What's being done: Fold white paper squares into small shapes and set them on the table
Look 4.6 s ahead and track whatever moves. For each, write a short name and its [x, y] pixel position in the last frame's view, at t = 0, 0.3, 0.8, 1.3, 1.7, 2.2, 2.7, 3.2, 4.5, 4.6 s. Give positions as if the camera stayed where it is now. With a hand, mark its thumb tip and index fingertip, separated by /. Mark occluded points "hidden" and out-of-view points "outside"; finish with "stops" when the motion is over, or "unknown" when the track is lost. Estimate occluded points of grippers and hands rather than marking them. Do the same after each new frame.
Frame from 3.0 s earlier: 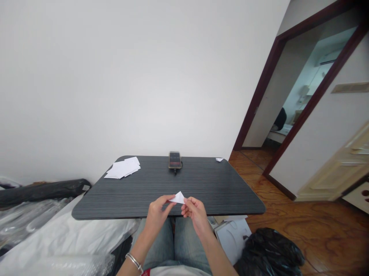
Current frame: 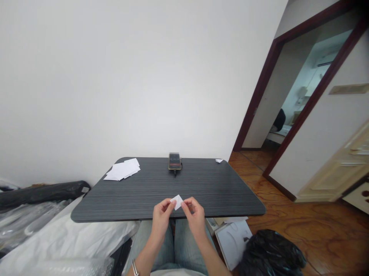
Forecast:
folded white paper: [177, 202] [178, 204] [177, 207] [175, 211] [180, 202] [179, 204] [182, 203] [180, 203] [180, 206] [180, 205]
right hand: [184, 203]/[182, 206] [184, 203]/[183, 209] [183, 204]/[182, 213] [179, 207]/[179, 216] [186, 202]/[185, 210] [184, 204]/[183, 212] [188, 200]/[189, 210] [183, 205]/[183, 196] [185, 203]/[184, 207] [185, 203]/[184, 207]

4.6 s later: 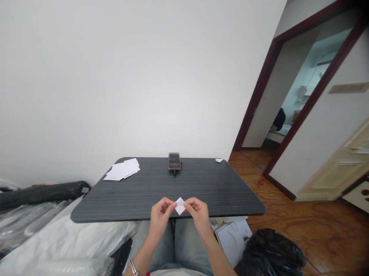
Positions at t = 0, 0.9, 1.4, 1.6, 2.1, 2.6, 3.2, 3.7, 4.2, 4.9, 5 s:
left hand: [177, 204]/[175, 208] [177, 204]/[174, 202] [178, 205]/[175, 205] [179, 204]/[176, 204] [179, 205]/[175, 201] [178, 203]/[177, 202] [176, 203]/[176, 198] [176, 203]/[176, 199] [176, 202]/[175, 200] stops

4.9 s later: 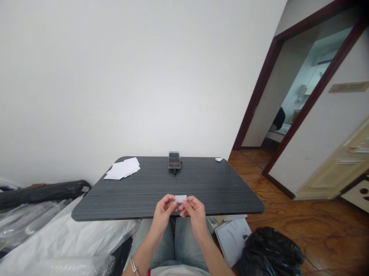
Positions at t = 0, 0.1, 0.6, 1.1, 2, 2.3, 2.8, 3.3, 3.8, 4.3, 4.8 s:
right hand: [184, 200]/[183, 203] [184, 200]/[184, 201] [184, 205]/[183, 206] [184, 203]/[184, 206] [185, 201]/[187, 202] [188, 199]/[190, 198] [189, 199]/[190, 196] [185, 201]/[186, 205] [186, 200]/[186, 205] stops

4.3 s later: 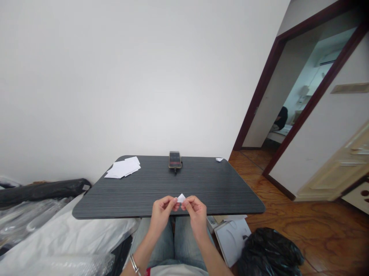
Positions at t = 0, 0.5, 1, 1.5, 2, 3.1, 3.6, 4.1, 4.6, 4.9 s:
left hand: [178, 199]/[179, 206] [179, 199]/[181, 202] [180, 201]/[181, 204] [179, 200]/[177, 205] [178, 199]/[176, 197] [181, 206]/[181, 198] [182, 205]/[182, 200] [180, 204]/[179, 196] [179, 200]/[181, 197] [181, 203]/[178, 195]
right hand: [185, 200]/[184, 206] [184, 200]/[183, 206] [184, 200]/[187, 202] [183, 201]/[186, 198] [184, 200]/[183, 198] [181, 202]/[181, 199] [182, 203]/[182, 200] [183, 202]/[180, 200] [184, 202]/[181, 203] [183, 202]/[181, 206]

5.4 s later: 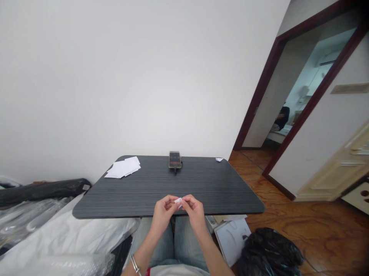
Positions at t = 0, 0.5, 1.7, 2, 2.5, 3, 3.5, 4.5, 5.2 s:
left hand: [182, 203]/[180, 202] [180, 202]/[179, 206] [181, 205]/[179, 212] [179, 205]/[177, 214] [180, 205]/[177, 212] [180, 203]/[177, 210] [176, 199]/[175, 205] [177, 200]/[177, 198] [178, 203]/[179, 203]
right hand: [182, 200]/[180, 202] [182, 201]/[179, 205] [183, 199]/[182, 203] [182, 202]/[182, 207] [181, 201]/[181, 205] [181, 200]/[181, 206] [176, 205]/[177, 209] [178, 205]/[179, 213] [182, 202]/[179, 205]

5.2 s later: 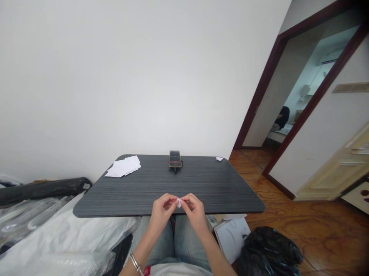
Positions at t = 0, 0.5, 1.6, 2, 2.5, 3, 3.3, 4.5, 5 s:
left hand: [178, 202]/[180, 202] [179, 203]/[182, 204] [176, 200]/[175, 200] [176, 201]/[176, 201] [181, 211]/[178, 197] [179, 211]/[179, 208] [180, 212]/[181, 210] [177, 206]/[180, 208] [176, 202]/[178, 206]
right hand: [182, 201]/[180, 204] [184, 202]/[180, 205] [189, 198]/[184, 198] [184, 205]/[185, 204] [185, 204]/[185, 207] [185, 206]/[182, 211] [185, 205]/[182, 211] [182, 205]/[182, 209] [182, 203]/[181, 207]

